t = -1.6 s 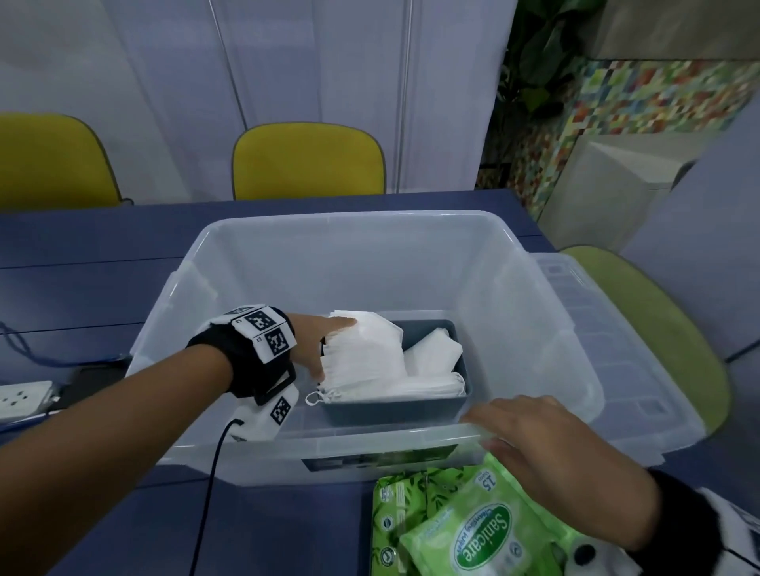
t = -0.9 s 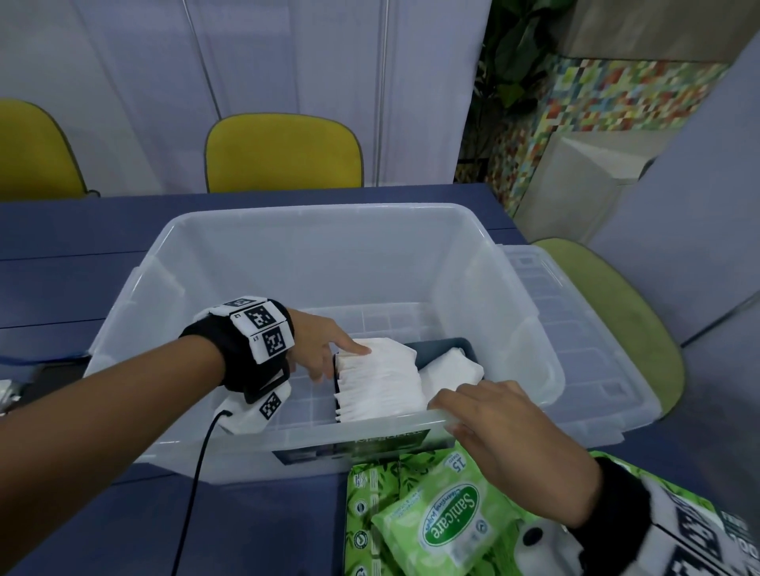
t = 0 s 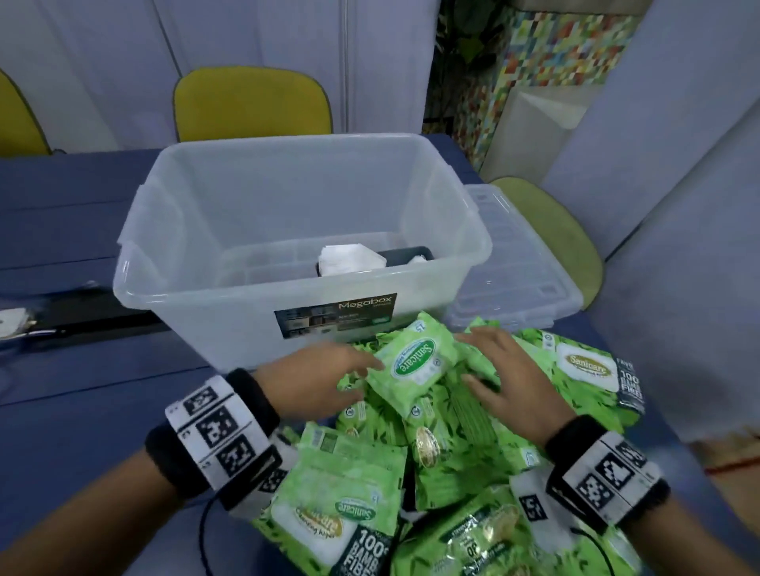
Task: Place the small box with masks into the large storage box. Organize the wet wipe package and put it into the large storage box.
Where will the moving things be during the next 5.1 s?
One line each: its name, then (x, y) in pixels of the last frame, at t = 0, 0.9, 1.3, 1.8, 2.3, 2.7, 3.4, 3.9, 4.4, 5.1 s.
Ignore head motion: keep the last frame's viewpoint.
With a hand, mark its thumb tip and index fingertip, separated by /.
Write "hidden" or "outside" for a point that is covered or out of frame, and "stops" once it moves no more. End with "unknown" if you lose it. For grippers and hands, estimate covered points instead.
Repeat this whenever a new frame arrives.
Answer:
large green wet wipe pack: (327, 528) (319, 539) (311, 538) (264, 507) (258, 489) (157, 466) (172, 151) (216, 118) (303, 113) (328, 183)
large green wet wipe pack: (451, 439) (453, 434) (452, 494) (423, 465) (399, 433) (395, 408) (346, 154) (291, 201) (330, 195) (344, 138)
small light green wipe pack: (344, 479) (344, 479) (332, 470) (310, 450) (319, 444) (297, 460) stops
left hand: (369, 392)/(390, 359) (351, 559)/(278, 436) (320, 544)/(258, 426) (276, 504)/(257, 521) (273, 477)/(223, 468) (177, 446)/(121, 428) (143, 123)/(209, 120) (192, 103)/(237, 104) (291, 102)/(291, 102) (323, 251)/(310, 258)
right hand: (462, 378)/(455, 335) (436, 454)/(455, 365) (490, 535)/(442, 438) (500, 553)/(469, 491) (463, 447)/(442, 471) (440, 434)/(366, 378) (337, 123)/(359, 25) (199, 33)/(216, 61) (292, 108)/(346, 68) (340, 210)/(333, 120)

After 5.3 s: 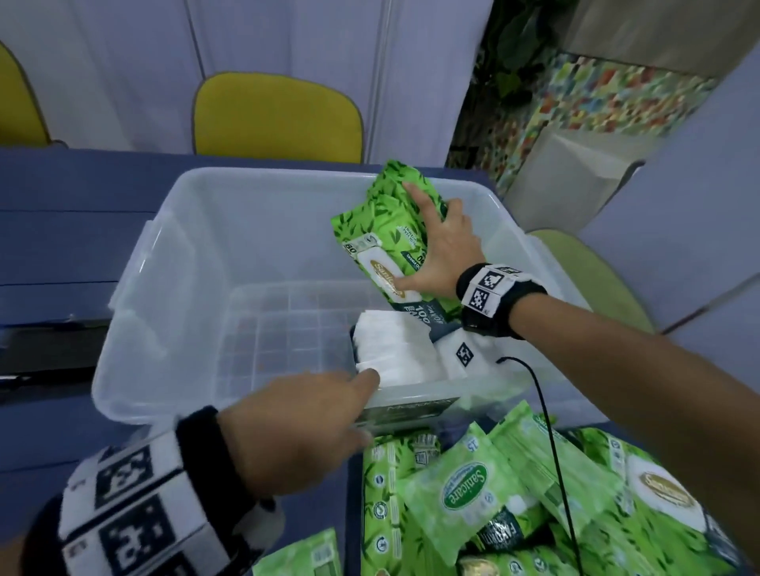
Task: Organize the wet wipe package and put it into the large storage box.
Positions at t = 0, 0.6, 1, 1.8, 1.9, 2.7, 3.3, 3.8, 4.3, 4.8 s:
large clear storage box: (327, 303) (332, 332) (326, 342) (311, 366) (312, 368) (304, 374) (353, 382) stops
large green wet wipe pack: (386, 253) (414, 282) (404, 295) (383, 310) (386, 310) (405, 324) stops
large green wet wipe pack: (412, 208) (451, 256) (441, 275) (422, 288) (425, 288) (450, 315) stops
left hand: (376, 430)/(378, 389) (330, 484)/(367, 452) (349, 426)/(372, 437) (383, 469)/(375, 486) (385, 476)/(376, 488) (416, 545)/(392, 488) outside outside outside outside
right hand: (388, 285)/(407, 184) (408, 289)/(449, 229) (391, 313)/(434, 257) (399, 324)/(383, 297) (403, 323)/(388, 295) (558, 294)/(520, 266) outside outside outside outside

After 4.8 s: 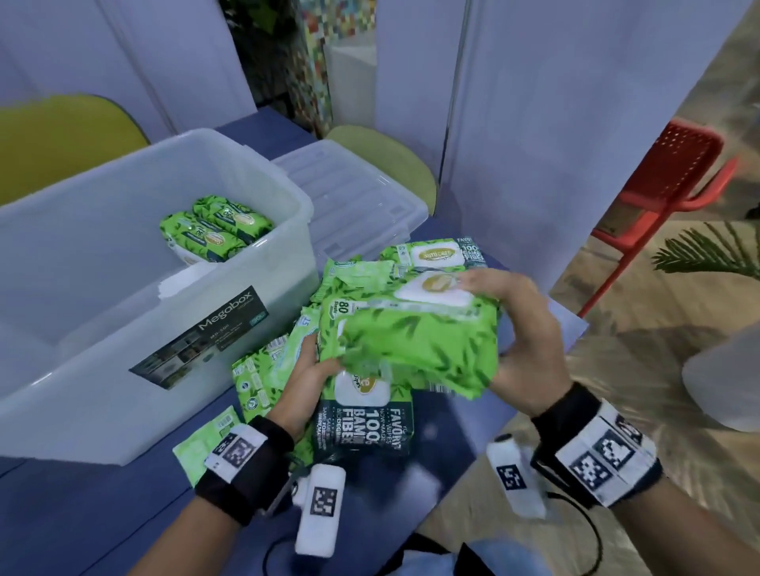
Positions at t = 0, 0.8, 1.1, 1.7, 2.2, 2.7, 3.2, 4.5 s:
large green wet wipe pack: (363, 386) (239, 352) (156, 378) outside outside outside outside outside
large green wet wipe pack: (422, 333) (270, 371) (162, 387) outside hidden outside outside (2, 320)
left hand: (355, 348)/(337, 324) (255, 325)/(302, 320) (178, 365)/(242, 338) unknown
right hand: (443, 333)/(463, 287) (332, 353)/(327, 332) (319, 336)/(233, 338) (202, 482)/(49, 466) (16, 411)/outside (9, 264)/outside (76, 288)/(8, 223) (131, 315)/(96, 288)

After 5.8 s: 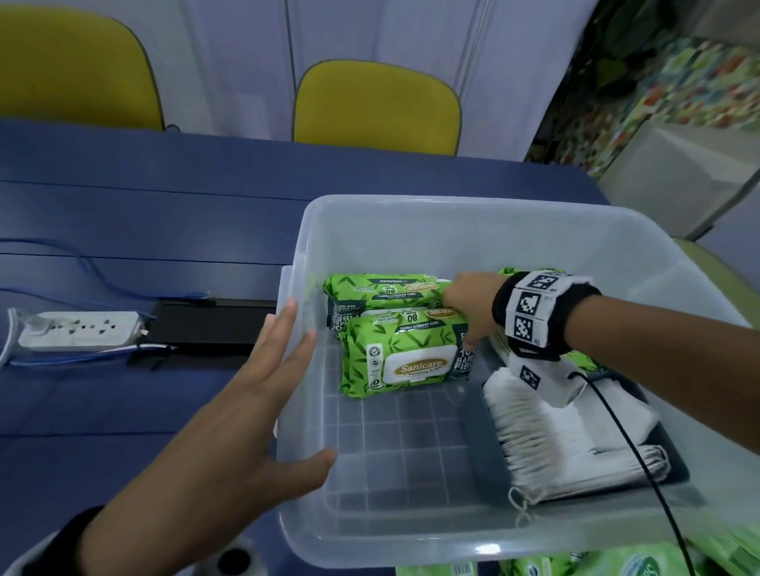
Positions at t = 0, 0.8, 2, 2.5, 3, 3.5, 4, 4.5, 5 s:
large green wet wipe pack: (382, 292) (382, 292) (382, 292) (383, 291) (435, 312) stops
large green wet wipe pack: (404, 352) (384, 352) (382, 342) (377, 343) (386, 345) stops
large green wet wipe pack: (544, 561) (544, 561) (544, 561) (544, 561) (544, 561) (544, 561) outside outside outside
left hand: (347, 489)/(337, 322) (330, 493)/(331, 317) (323, 488)/(329, 322) (315, 488)/(329, 326) (263, 468)/(273, 342) outside outside/(522, 538) outside/(519, 573) outside
right hand: (460, 350)/(459, 316) (416, 349)/(428, 306) (422, 372)/(371, 278) (414, 333)/(372, 274) (547, 351)/(545, 227) outside outside outside outside

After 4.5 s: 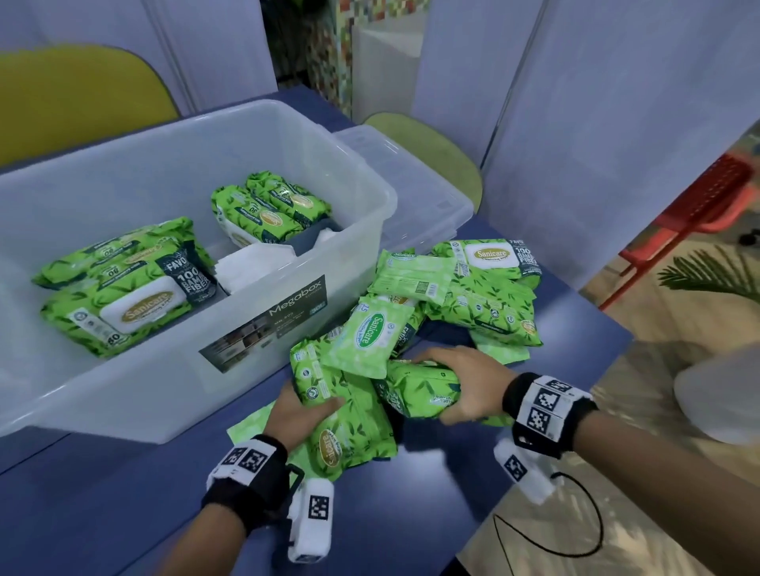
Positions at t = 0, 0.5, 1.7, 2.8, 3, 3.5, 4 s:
large green wet wipe pack: (341, 407) (332, 408) (76, 258) (108, 211) (98, 209) outside (204, 156)
large green wet wipe pack: (425, 387) (416, 386) (179, 304) (206, 181) (197, 163) (338, 155) (342, 147)
left hand: (348, 401)/(318, 385) (356, 402)/(316, 392) (8, 259)/outside outside/(84, 158) outside/(94, 180) outside (167, 162)/(193, 110)
right hand: (434, 422)/(411, 361) (443, 370)/(425, 353) (263, 263)/(245, 221) (242, 132)/(220, 142) (230, 115)/(194, 130) (365, 130)/(320, 125) (387, 130)/(342, 138)

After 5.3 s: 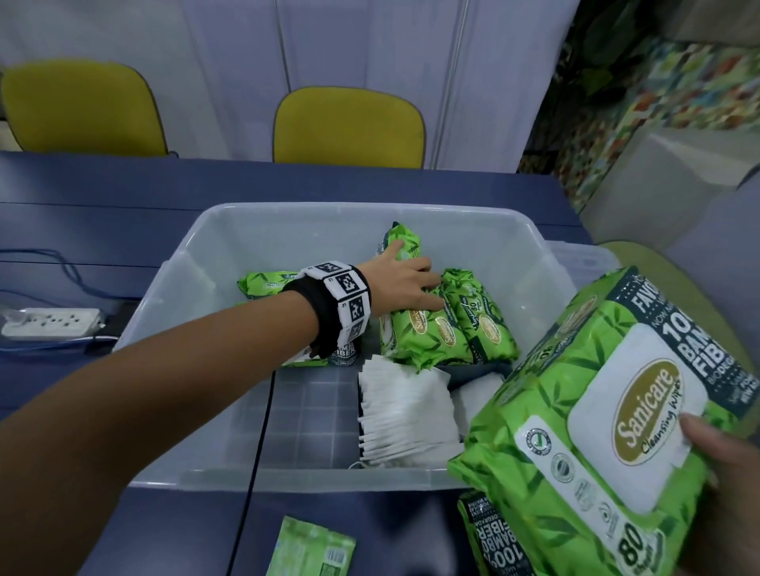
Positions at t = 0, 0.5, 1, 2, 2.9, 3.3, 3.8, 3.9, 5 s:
large green wet wipe pack: (406, 303) hidden hidden hidden (392, 317) stops
large green wet wipe pack: (612, 428) hidden hidden (610, 457) (300, 344) (297, 374) (296, 386) (287, 394) (287, 394)

